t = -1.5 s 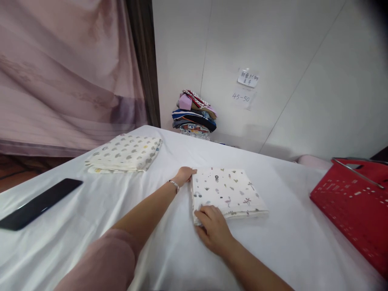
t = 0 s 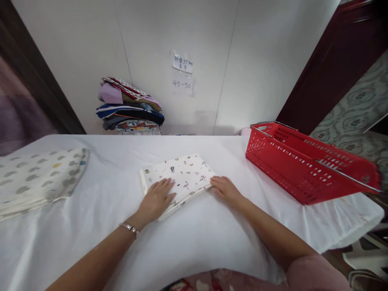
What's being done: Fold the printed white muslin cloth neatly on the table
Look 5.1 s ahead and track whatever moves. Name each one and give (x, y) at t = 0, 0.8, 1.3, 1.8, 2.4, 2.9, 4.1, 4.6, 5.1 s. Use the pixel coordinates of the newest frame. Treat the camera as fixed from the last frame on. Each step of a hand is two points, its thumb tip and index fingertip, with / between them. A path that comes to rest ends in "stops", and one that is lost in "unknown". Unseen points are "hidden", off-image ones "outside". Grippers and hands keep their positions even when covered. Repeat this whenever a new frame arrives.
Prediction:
right hand: (214, 189)/(209, 184) (181, 172)/(182, 163) (190, 167)/(192, 160) (204, 173)/(203, 164) (208, 185)/(207, 175) (153, 205)/(150, 206) (145, 208)/(142, 210) stops

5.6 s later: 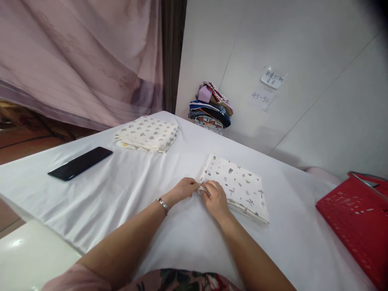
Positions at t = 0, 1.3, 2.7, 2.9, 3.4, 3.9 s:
left hand: (201, 184)/(197, 191) (199, 186)/(198, 190) (198, 189)/(197, 192) (198, 189)/(197, 193) (198, 188)/(197, 192) (205, 164)/(203, 167)
right hand: (203, 190)/(201, 186) (204, 187)/(200, 189) (206, 161)/(210, 155) (207, 162)/(210, 155) (243, 196)/(241, 188) (254, 191)/(255, 183)

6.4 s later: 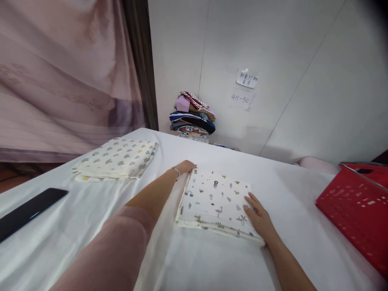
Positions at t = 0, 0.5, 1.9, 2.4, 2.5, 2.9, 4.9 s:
white muslin cloth with small prints: (218, 200) (218, 201) (218, 200) (218, 198) (219, 200) (220, 202) (203, 206)
right hand: (246, 206)/(245, 198) (246, 206)/(245, 198) (246, 206)/(245, 198) (228, 213)/(226, 200) (226, 218)/(223, 206) (217, 204)/(217, 189) (234, 204)/(236, 192)

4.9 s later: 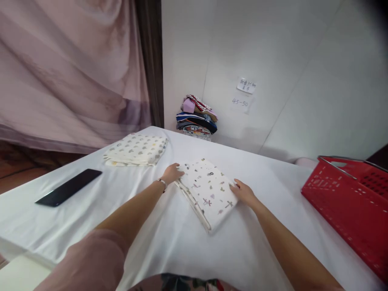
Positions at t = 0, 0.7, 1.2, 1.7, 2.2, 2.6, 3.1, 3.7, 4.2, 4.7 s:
left hand: (183, 173)/(180, 166) (184, 177)/(176, 173) (183, 182)/(180, 184) (182, 184)/(180, 188) (182, 184)/(180, 188) stops
right hand: (232, 187)/(234, 180) (230, 203)/(231, 194) (190, 190)/(188, 189) (189, 188)/(188, 190) (185, 189)/(184, 191) (184, 192)/(184, 190) (189, 170)/(185, 167) (184, 166)/(181, 166) stops

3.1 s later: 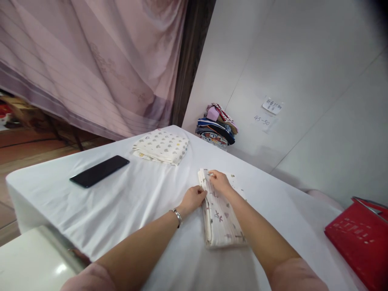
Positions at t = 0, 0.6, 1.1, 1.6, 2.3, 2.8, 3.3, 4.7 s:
white muslin cloth with small prints: (227, 203) (226, 205) (225, 204) (226, 205) (225, 205) (225, 204) (224, 203) (233, 195)
right hand: (212, 178)/(208, 174) (206, 172)/(202, 171) (206, 173)/(203, 172) (205, 172)/(202, 171) (203, 173)/(199, 173) (204, 183)/(200, 176) (201, 185)/(199, 178) (217, 189)/(218, 178)

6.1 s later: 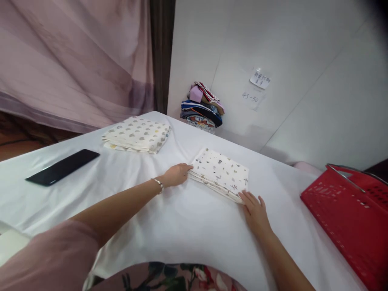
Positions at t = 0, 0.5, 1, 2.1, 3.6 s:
left hand: (185, 174)/(193, 167) (198, 177)/(201, 173) (200, 176)/(201, 176) (197, 174)/(201, 176) (198, 172)/(198, 173)
right hand: (244, 206)/(236, 195) (224, 192)/(221, 185) (218, 186)/(215, 183) (218, 185)/(214, 185) (248, 201)/(245, 195)

